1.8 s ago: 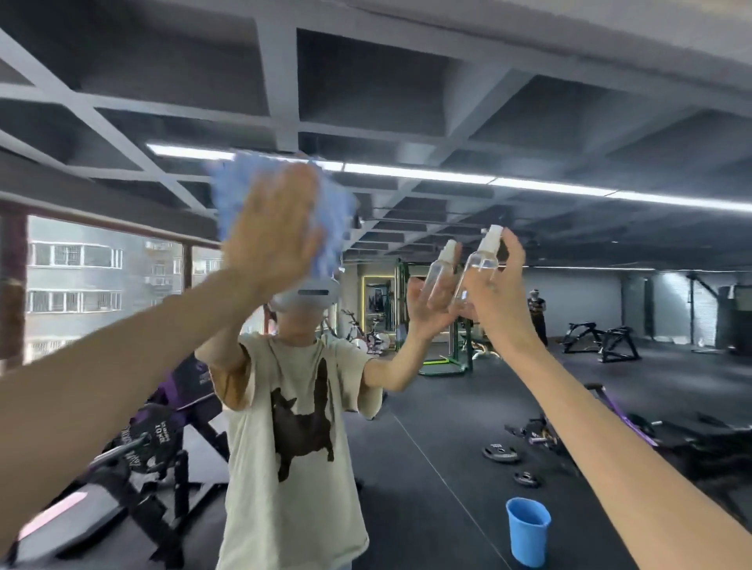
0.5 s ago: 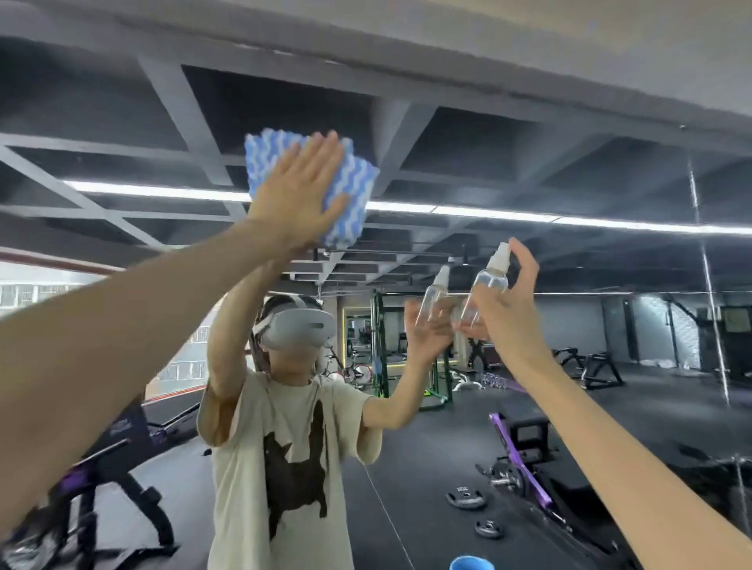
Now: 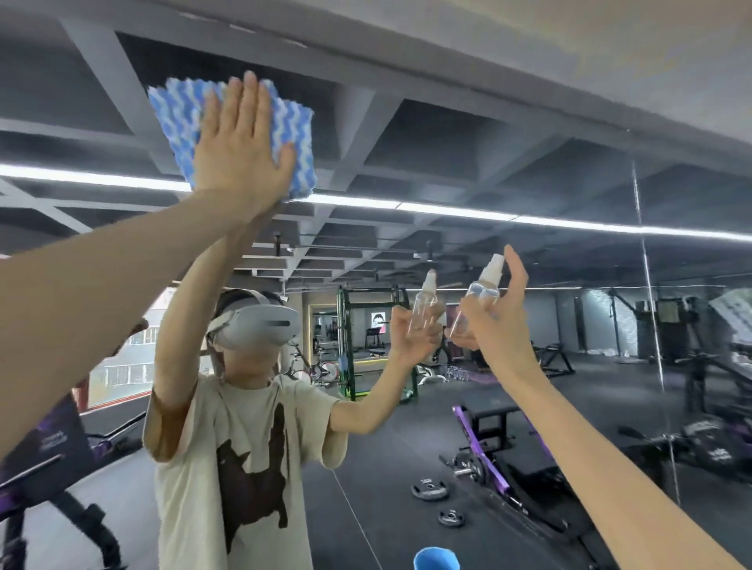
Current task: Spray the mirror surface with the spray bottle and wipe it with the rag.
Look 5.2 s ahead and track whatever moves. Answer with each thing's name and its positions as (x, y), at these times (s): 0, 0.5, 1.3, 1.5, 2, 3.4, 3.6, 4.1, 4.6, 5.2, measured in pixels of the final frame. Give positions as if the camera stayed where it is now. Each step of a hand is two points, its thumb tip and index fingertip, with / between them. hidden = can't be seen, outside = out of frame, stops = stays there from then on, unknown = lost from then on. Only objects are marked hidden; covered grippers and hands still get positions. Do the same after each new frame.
blue and white wavy-striped rag: (233, 139) (324, 178) (602, 267) (587, 214) (593, 190) (605, 467) (603, 500) outside outside outside
small clear spray bottle: (478, 299) (513, 320) (688, 318) (696, 319) (713, 328) (700, 522) (710, 536) outside outside outside
left hand: (289, 140)/(257, 80) (372, 187)/(355, 132) (635, 288)/(632, 252) (622, 220)/(613, 183) (622, 199)/(613, 165) (632, 487)/(632, 443) (634, 523)/(633, 477) outside outside outside
right hand: (464, 298)/(503, 245) (498, 317)/(522, 274) (670, 312)/(688, 279) (685, 317)/(700, 283) (704, 326)/(716, 290) (682, 515)/(689, 474) (695, 535)/(708, 498) outside outside outside

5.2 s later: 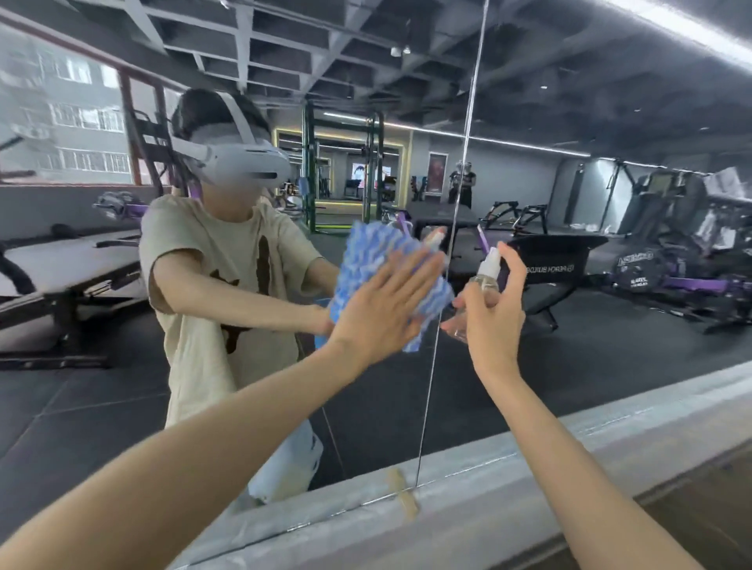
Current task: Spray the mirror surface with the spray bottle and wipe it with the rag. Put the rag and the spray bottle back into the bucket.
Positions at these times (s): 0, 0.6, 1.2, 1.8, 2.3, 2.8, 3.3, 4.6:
blue and white wavy-striped rag: (388, 286) (259, 95) (187, 225) (288, 309) (387, 121) outside outside hidden
small clear spray bottle: (479, 294) (457, 296) (374, 357) (396, 353) (501, 163) outside outside hidden
left hand: (424, 313)/(439, 264) (326, 125)/(307, 31) (246, 248)/(237, 178) (300, 331)/(339, 312) (418, 176)/(455, 105) outside outside unknown
right hand: (469, 285)/(489, 242) (443, 292)/(474, 238) (359, 359)/(389, 310) (375, 349)/(384, 329) (470, 157)/(474, 158) outside outside unknown

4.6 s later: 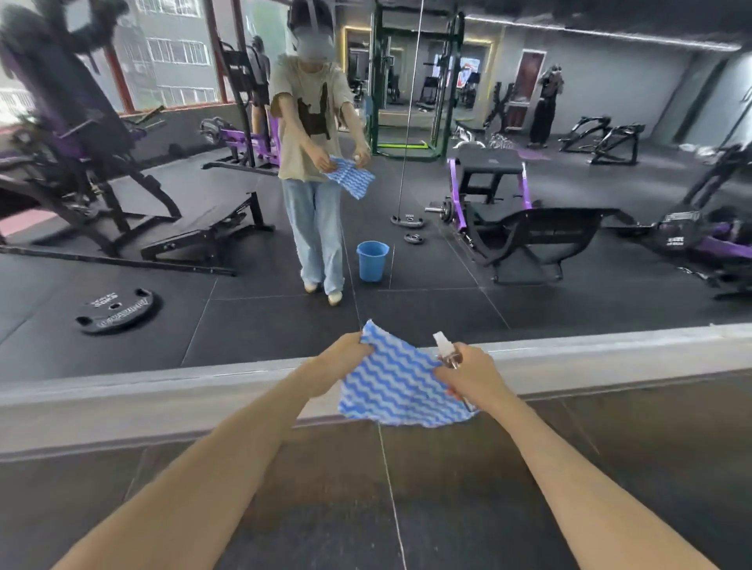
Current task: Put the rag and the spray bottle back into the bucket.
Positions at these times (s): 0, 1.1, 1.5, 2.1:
blue and white wavy-striped rag: (399, 382) outside outside outside
small clear spray bottle: (455, 368) outside outside outside
left hand: (372, 347)/(384, 352) outside outside outside
right hand: (435, 368)/(443, 365) outside outside outside

